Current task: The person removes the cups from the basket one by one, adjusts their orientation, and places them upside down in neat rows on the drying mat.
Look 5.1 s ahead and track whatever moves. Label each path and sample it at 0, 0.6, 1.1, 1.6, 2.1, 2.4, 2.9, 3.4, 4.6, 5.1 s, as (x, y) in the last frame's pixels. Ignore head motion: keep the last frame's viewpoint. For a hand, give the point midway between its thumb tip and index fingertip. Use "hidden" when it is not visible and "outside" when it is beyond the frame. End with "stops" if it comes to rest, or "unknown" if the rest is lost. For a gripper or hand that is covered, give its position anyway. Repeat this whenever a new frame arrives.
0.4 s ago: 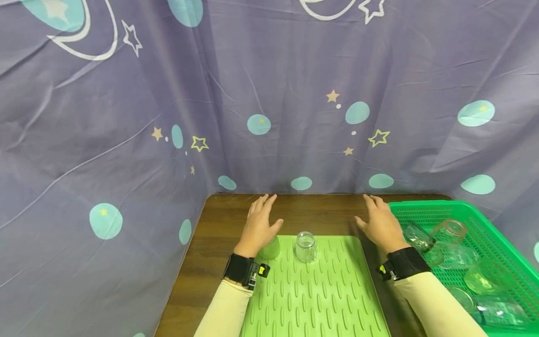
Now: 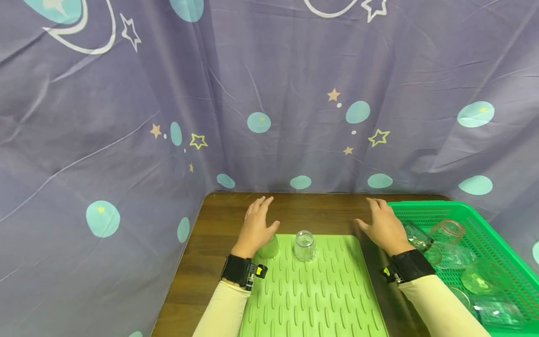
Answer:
amber glass tumbler: (433, 255) (433, 255) (433, 255) (433, 255) (428, 258) (428, 257) (433, 252) (449, 247) (423, 223) (382, 223)
left hand: (280, 210) (276, 217) (280, 227) (282, 234) (281, 226) (277, 220) (276, 219) (277, 221) (282, 219) (306, 225)
right hand: (370, 211) (395, 221) (431, 240) (442, 255) (436, 259) (431, 254) (440, 250) (461, 241) (438, 227) (403, 229)

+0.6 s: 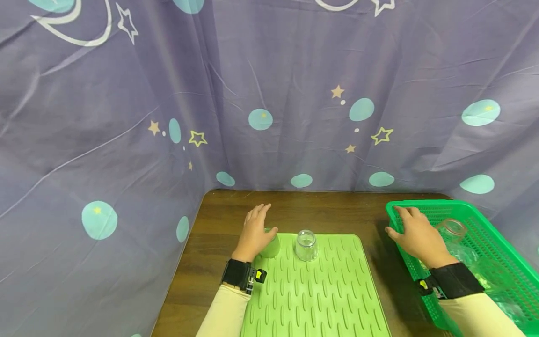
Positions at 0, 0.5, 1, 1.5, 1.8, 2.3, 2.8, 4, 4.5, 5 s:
amber glass tumbler: (432, 256) (432, 256) (432, 256) (431, 258) (432, 257) (436, 252) (453, 247) (428, 224) (388, 224) (337, 242)
left hand: (278, 217) (282, 226) (284, 233) (283, 226) (279, 220) (277, 218) (279, 221) (284, 219) (309, 226) (329, 239)
right hand: (399, 221) (435, 240) (445, 255) (439, 259) (434, 254) (443, 250) (465, 241) (443, 228) (410, 230) (356, 248)

